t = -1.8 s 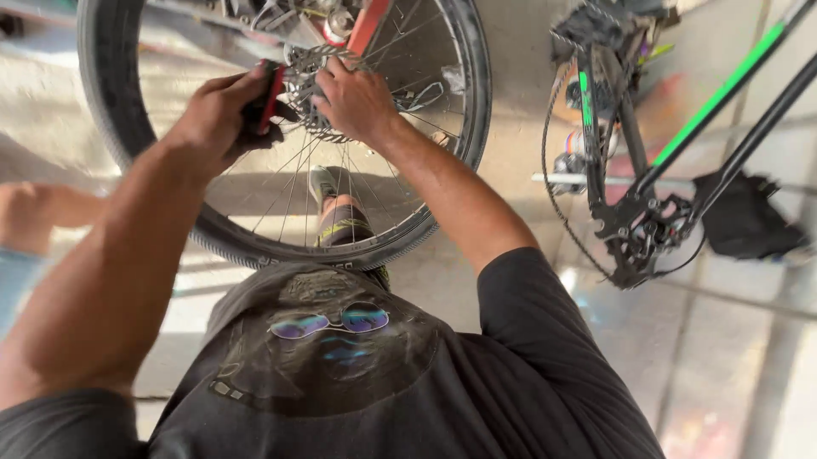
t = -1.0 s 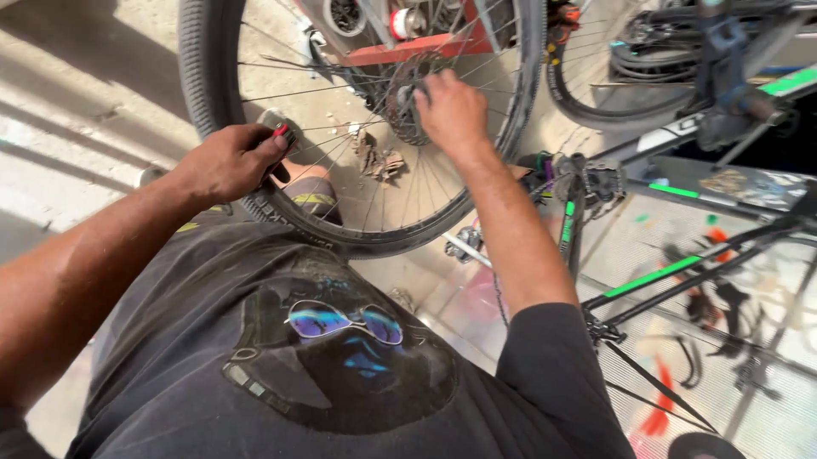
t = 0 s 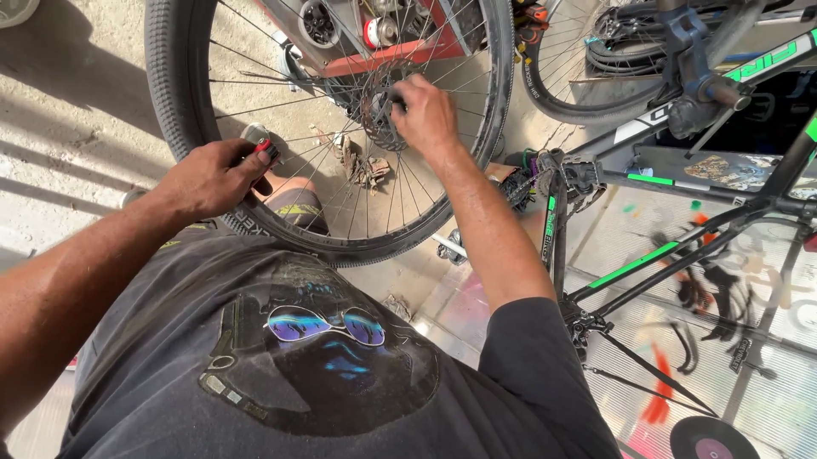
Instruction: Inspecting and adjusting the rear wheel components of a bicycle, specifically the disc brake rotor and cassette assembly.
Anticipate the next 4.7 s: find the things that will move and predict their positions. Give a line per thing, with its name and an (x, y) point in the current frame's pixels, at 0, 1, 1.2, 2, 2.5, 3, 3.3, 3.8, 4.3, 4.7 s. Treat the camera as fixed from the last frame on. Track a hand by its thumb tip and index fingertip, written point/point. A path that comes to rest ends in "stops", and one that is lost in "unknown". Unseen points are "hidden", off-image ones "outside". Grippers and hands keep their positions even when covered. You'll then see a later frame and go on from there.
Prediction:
bicycle rear wheel with black tire: (332, 87) (335, 79) (358, 64) (392, 68) (391, 69) (389, 69) (395, 69) (395, 66) (376, 69) (377, 61)
worn brake rotor with slotted rim: (393, 107) (364, 100) (371, 78) (395, 90) (394, 90) (394, 93) (398, 96) (389, 94) (374, 89) (376, 90)
red and black multi-tool: (263, 149) (347, 116) (355, 94) hidden hidden hidden hidden (386, 111) (383, 102) (387, 100)
left hand: (267, 151)/(263, 165) (366, 129)/(337, 110) (364, 105)/(336, 84) (378, 77)/(368, 73) (372, 75)/(372, 70) (379, 84)/(366, 80) (388, 103)/(384, 75) (371, 122)/(377, 74) (377, 112)/(368, 82) (379, 108)/(370, 73)
right hand: (387, 108)/(391, 92) (408, 185)/(413, 196) (397, 190)/(394, 189) (353, 189)/(353, 188) (350, 188)/(352, 186) (352, 188)/(354, 188) (354, 189)/(353, 192) (360, 197)/(358, 201) (343, 210)/(344, 215) (341, 210)/(343, 217)

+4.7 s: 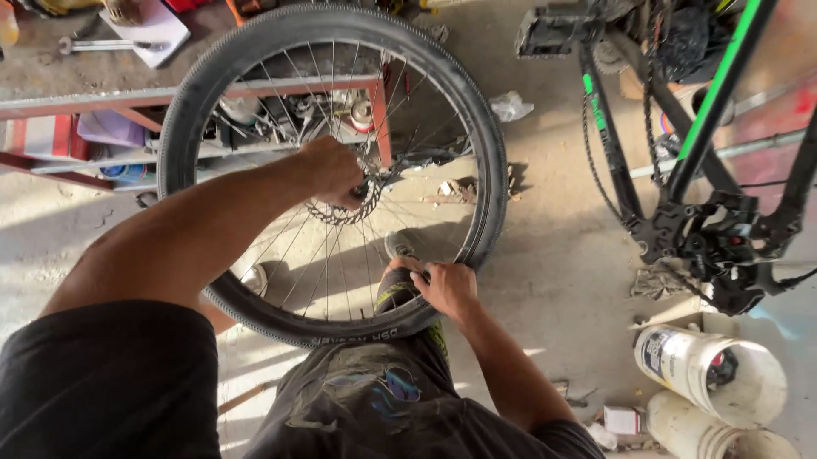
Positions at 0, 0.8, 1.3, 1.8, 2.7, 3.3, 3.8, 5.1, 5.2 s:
bicycle rear wheel with black tire: (334, 175) (322, 176) (324, 174) (328, 171) (319, 173) (318, 180) (311, 187) (314, 194) (309, 196)
worn brake rotor with slotted rim: (345, 194) (338, 186) (333, 169) (345, 183) (335, 184) (344, 190) (334, 192) stops
red and black multi-tool: (359, 190) (346, 179) (353, 166) hidden hidden hidden hidden (264, 316) (264, 316)
left hand: (356, 202)/(333, 189) (363, 182)/(339, 173) (344, 199)/(348, 190) (339, 194)/(346, 183) (334, 197)/(333, 184) (345, 192)/(336, 184) (356, 169)/(327, 194) (263, 317)/(269, 304) (267, 319)/(273, 303)
right hand: (417, 279)/(432, 279) (417, 274)/(429, 272) (351, 189)/(358, 190) (349, 189)/(356, 194) (352, 198)/(356, 199) (370, 191)/(369, 194) (352, 197)/(366, 207) (347, 196)/(363, 187) (347, 202)/(358, 192)

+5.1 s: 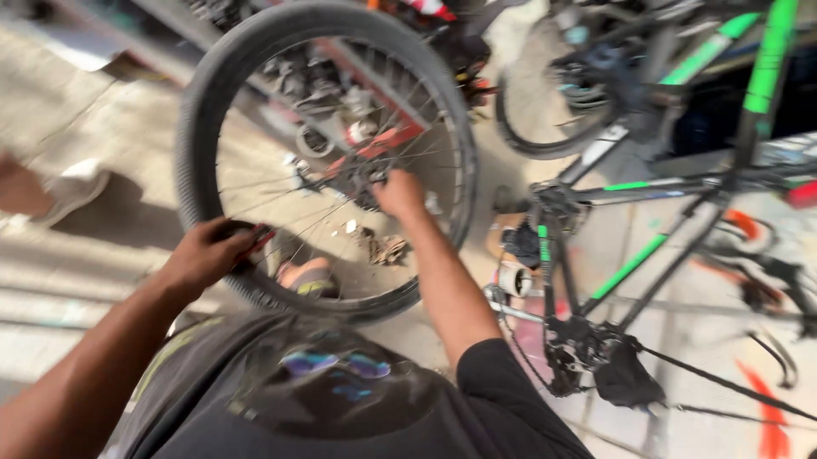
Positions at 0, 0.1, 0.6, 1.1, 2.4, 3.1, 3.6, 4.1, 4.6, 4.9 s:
bicycle rear wheel with black tire: (329, 163) (326, 162) (315, 163) (316, 170) (321, 172) (335, 162) (326, 168) (326, 168) (338, 149) (372, 134)
red and black multi-tool: (253, 237) (257, 237) (257, 242) (253, 242) (337, 219) (188, 204) (185, 223) (149, 224) (186, 187) (286, 176)
left hand: (261, 238)/(258, 229) (267, 242)/(267, 230) (254, 235)/(262, 229) (251, 236)/(258, 229) (357, 235)/(347, 226) (214, 204)/(206, 214) (215, 221)/(206, 235) (182, 215)/(171, 232) (222, 179)/(213, 185) (319, 175)/(302, 175)
right hand: (374, 188)/(384, 189) (375, 193)/(382, 190) (377, 191)/(386, 190) (384, 193)/(387, 184) (375, 188)/(386, 192) (431, 165)/(433, 165) (420, 57)/(414, 51) unknown

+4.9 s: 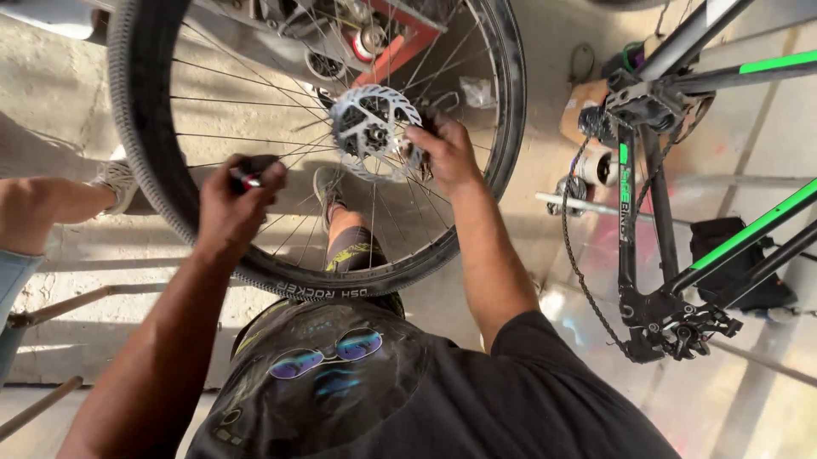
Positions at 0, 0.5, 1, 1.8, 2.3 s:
bicycle rear wheel with black tire: (322, 108) (322, 108) (329, 102) (352, 116) (386, 149)
red and black multi-tool: (248, 179) (87, 267) (127, 196) (167, 212) (183, 237)
left hand: (285, 168)/(271, 167) (99, 241)/(82, 248) (142, 176)/(135, 189) (141, 170)/(170, 184) (151, 191)/(192, 220)
right hand: (404, 134)/(409, 132) (408, 178)/(407, 167) (479, 181)/(483, 168) (517, 152)/(512, 175) (586, 234)/(603, 221)

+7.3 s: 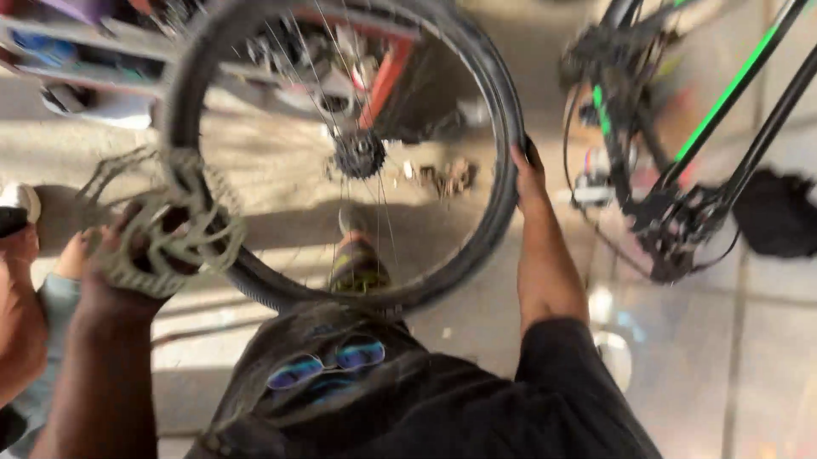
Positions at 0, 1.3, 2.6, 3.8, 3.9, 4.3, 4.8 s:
bicycle rear wheel with black tire: (347, 147) (321, 136) (309, 143) (312, 137) (312, 135) (321, 139) (321, 137)
silver brake rotor with round holes: (168, 229) (307, 231) (331, 218) (370, 143) (369, 143) (371, 153) (370, 152)
red and black multi-tool: hidden hidden (292, 237) (264, 244) (263, 240) (269, 237) (271, 236)
left hand: (178, 244)/(169, 211) (307, 240)/(307, 235) (326, 226)/(333, 218) (293, 234)/(294, 247) (292, 233)/(293, 246) (297, 227)/(297, 236) (299, 225)/(300, 237)
right hand: (514, 149)/(523, 138) (386, 177)/(388, 160) (351, 238)/(339, 192) (372, 168)/(375, 126) (373, 172)/(375, 128) (370, 180)/(377, 134) (365, 173)/(386, 133)

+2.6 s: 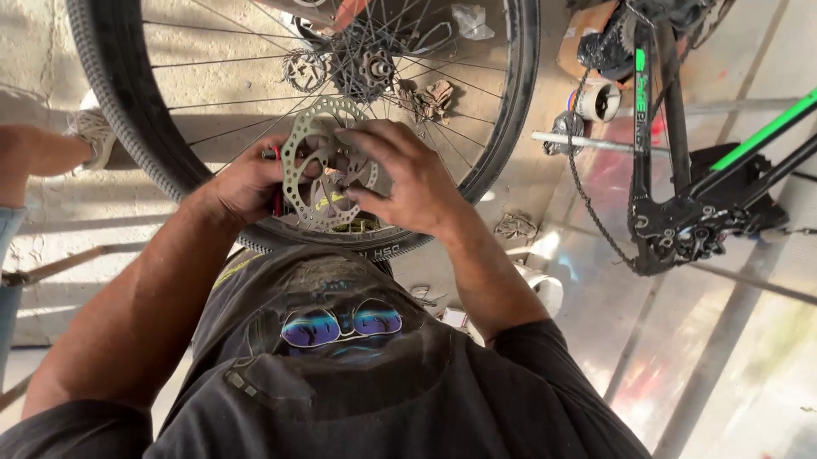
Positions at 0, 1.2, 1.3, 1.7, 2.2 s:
bicycle rear wheel with black tire: (306, 57) (306, 42) (305, 38) (316, 46) (316, 42)
silver brake rotor with round holes: (329, 163) (373, 57) (373, 57) (373, 71) (371, 68)
red and black multi-tool: (274, 179) (235, 178) (234, 173) (241, 170) (243, 168)
left hand: (320, 170)/(326, 158) (272, 169)/(272, 184) (271, 168)/(271, 183) (277, 161)/(276, 170) (280, 158)/(279, 172)
right hand: (351, 190)/(345, 133) (371, 90)/(381, 32) (372, 94)/(380, 35) (366, 104)/(382, 45) (362, 95)/(393, 43)

